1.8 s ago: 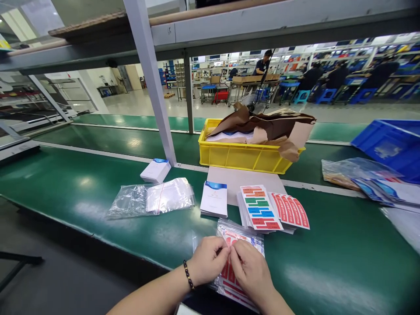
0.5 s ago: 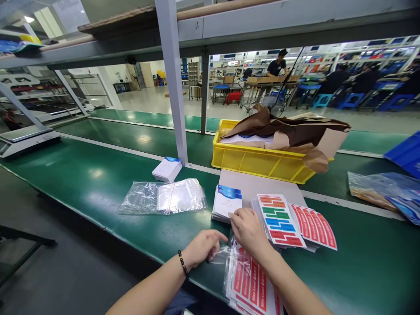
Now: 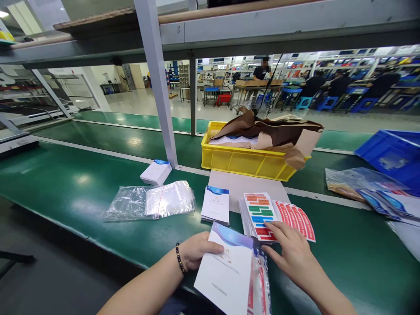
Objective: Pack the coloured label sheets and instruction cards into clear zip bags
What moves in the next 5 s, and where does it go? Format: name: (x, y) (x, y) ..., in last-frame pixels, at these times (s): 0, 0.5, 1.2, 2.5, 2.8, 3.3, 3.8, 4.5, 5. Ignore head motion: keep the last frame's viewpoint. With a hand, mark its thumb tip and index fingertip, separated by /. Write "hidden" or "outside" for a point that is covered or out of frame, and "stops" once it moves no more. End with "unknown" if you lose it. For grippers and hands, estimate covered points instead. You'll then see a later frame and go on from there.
clear zip bag: (261, 280) (261, 280) (261, 280) (261, 280) (261, 280) (237, 274) (237, 275) (228, 271) (230, 270)
white and blue instruction card: (226, 267) (236, 249) (252, 259) (242, 225) (247, 236) (275, 221) (277, 226) hidden hidden
multicoloured label sheet: (261, 215) (248, 228) (234, 252) (235, 225) (241, 233) (267, 217) (266, 219) hidden hidden
red label sheet: (295, 220) (295, 220) (292, 218) (236, 249) (239, 258) (257, 238) (259, 244) (225, 278) (228, 275)
left hand: (224, 251)/(235, 247) (228, 221)/(245, 232) (236, 242)/(244, 237) (238, 245)/(245, 240) (241, 256)/(247, 252) (238, 253)/(242, 254) (237, 257)/(242, 258) (237, 244)/(237, 237) (235, 237)/(232, 239)
right hand: (265, 242)/(264, 226) (261, 250)/(250, 240) (296, 236)/(292, 224) (243, 271)/(240, 253) (257, 247)/(253, 237) (274, 236)/(275, 228) (273, 234)/(271, 226) (244, 254)/(238, 252) (243, 244)/(245, 252)

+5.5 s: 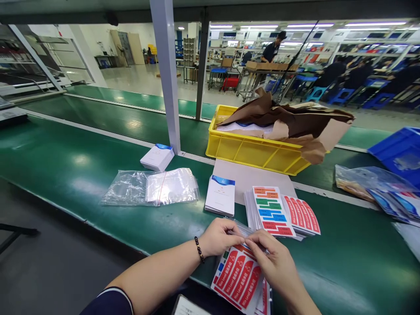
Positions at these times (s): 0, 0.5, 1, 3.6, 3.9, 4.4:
clear zip bag: (241, 270) (245, 266) (245, 258) hidden hidden hidden
red label sheet: (239, 277) (243, 274) (244, 263) hidden hidden hidden
clear zip bag: hidden hidden hidden (224, 230) (221, 226) (238, 248)
left hand: (247, 240)/(242, 242) (232, 219)/(238, 219) (203, 199)/(205, 197) (243, 227)/(227, 231) (235, 215)/(223, 222) (234, 240)/(228, 237)
right hand: (249, 239)/(246, 245) (219, 264)/(224, 235) (220, 246)/(224, 226) (245, 226)/(239, 230) (236, 234)/(231, 229) (251, 254)/(259, 264)

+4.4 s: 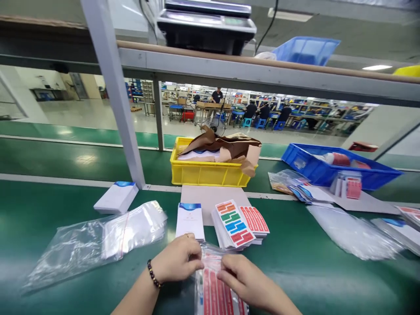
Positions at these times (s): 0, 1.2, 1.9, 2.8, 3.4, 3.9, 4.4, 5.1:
white and blue instruction card: (190, 220) (208, 252) (207, 281) (218, 269) (205, 249) (229, 269) (229, 272) (205, 271)
multicoloured label sheet: (234, 223) (234, 223) (229, 219) (226, 214) (212, 242) (215, 253) (216, 255) (205, 219)
red label sheet: (254, 220) (254, 220) (254, 220) (254, 220) (254, 220) (251, 218) (254, 219) (215, 238)
left hand: (203, 264)/(198, 264) (200, 249)/(210, 238) (203, 277)/(213, 275) (216, 248)/(227, 251) (205, 225)/(218, 229) (211, 237)/(219, 236) (211, 238)/(219, 238) (202, 223)/(217, 228)
right hand: (219, 272)/(227, 280) (240, 245)/(233, 226) (240, 239)/(231, 218) (234, 235)/(229, 229) (222, 265)/(213, 258) (253, 231)/(249, 219) (256, 230)/(250, 222) (216, 264)/(209, 257)

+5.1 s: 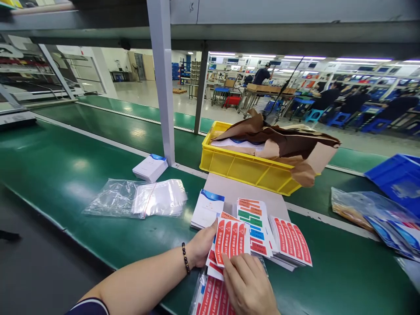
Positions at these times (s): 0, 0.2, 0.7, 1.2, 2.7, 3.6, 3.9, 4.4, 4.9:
clear zip bag: (209, 296) (209, 296) (209, 296) (209, 296) (229, 274) (228, 284) (227, 281) (225, 277) (230, 309)
white and blue instruction card: (214, 268) (216, 270) (221, 284) (248, 304) hidden hidden hidden hidden hidden
multicoloured label sheet: (226, 218) (230, 219) (240, 228) (238, 232) hidden hidden hidden hidden hidden
red label sheet: (232, 242) (236, 244) (234, 257) (235, 266) (222, 284) (223, 302) (222, 301) (218, 300) (219, 306)
left hand: (222, 220)/(238, 232) (223, 224)/(238, 239) (233, 242)/(242, 243) (236, 252)/(244, 255) (232, 248)/(235, 250) (235, 260)/(234, 263) (236, 263)/(234, 264) (231, 256)/(230, 253) (206, 259)/(211, 258)
right hand: (227, 270)/(220, 258) (228, 269)/(223, 260) (246, 259)/(249, 244) (257, 243)/(260, 246) (247, 262)/(241, 254) (239, 264)/(237, 265) (240, 261)/(242, 273) (242, 263)/(237, 258) (209, 298)/(214, 255)

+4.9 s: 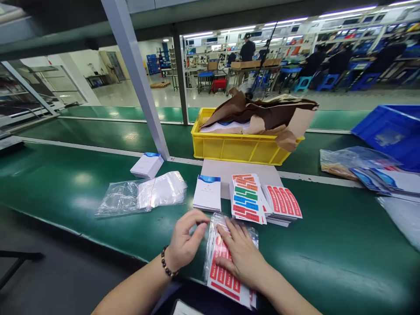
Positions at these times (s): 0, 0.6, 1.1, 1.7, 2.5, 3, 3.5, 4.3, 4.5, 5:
stack of filled zip bags: (232, 269) outside (243, 300) (233, 266) (279, 192) (233, 146) (227, 153) stops
clear zip bag: hidden hidden hidden hidden hidden hidden hidden (165, 187) (166, 190) (189, 250)
left hand: (207, 227)/(212, 226) (205, 290)/(222, 302) (231, 313)/(234, 291) (223, 264)/(208, 222) (254, 190)/(259, 181) (226, 139)/(227, 136) unknown
right hand: (218, 260)/(218, 227) (210, 288)/(214, 245) (260, 303)/(261, 264) (242, 272)/(266, 237) (269, 199)/(265, 194) (235, 148)/(235, 149) (232, 149)/(232, 148) (245, 225)/(238, 221) (218, 234)/(214, 236) (209, 230)/(203, 223)

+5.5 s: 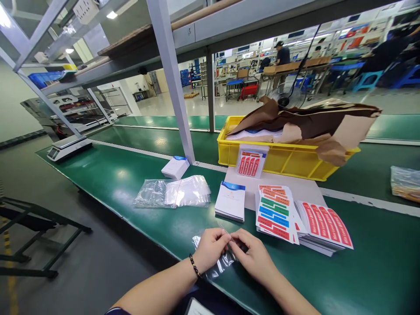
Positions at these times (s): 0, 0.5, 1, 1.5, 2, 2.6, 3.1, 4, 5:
clear zip bag: (217, 257) (230, 258) (210, 267) (202, 273) (269, 270) stops
white and blue instruction card: (230, 199) (230, 199) (230, 199) (230, 199) (228, 244) (235, 248) (252, 281) (276, 280) (243, 235)
multicoloured label sheet: (274, 211) (274, 211) (274, 211) (274, 211) (274, 209) (276, 206) (237, 258) (261, 258) (255, 273)
red label sheet: (326, 224) (326, 224) (326, 224) (326, 224) (326, 224) (326, 224) (322, 217) (321, 223) (261, 249)
left hand: (230, 235)/(230, 245) (228, 244)/(222, 256) (218, 249)/(219, 244) (216, 239)/(216, 246) (225, 240)/(233, 238) (227, 233)/(239, 238) (235, 244)/(245, 246) (257, 245)/(268, 250) (257, 239)/(267, 243)
right hand: (232, 241)/(228, 243) (236, 237)/(235, 240) (230, 248)/(230, 255) (231, 215)/(226, 214) (266, 235)/(266, 220) (287, 235)/(277, 223) (311, 238)/(303, 229) (315, 218)/(334, 235) (271, 243)/(276, 257)

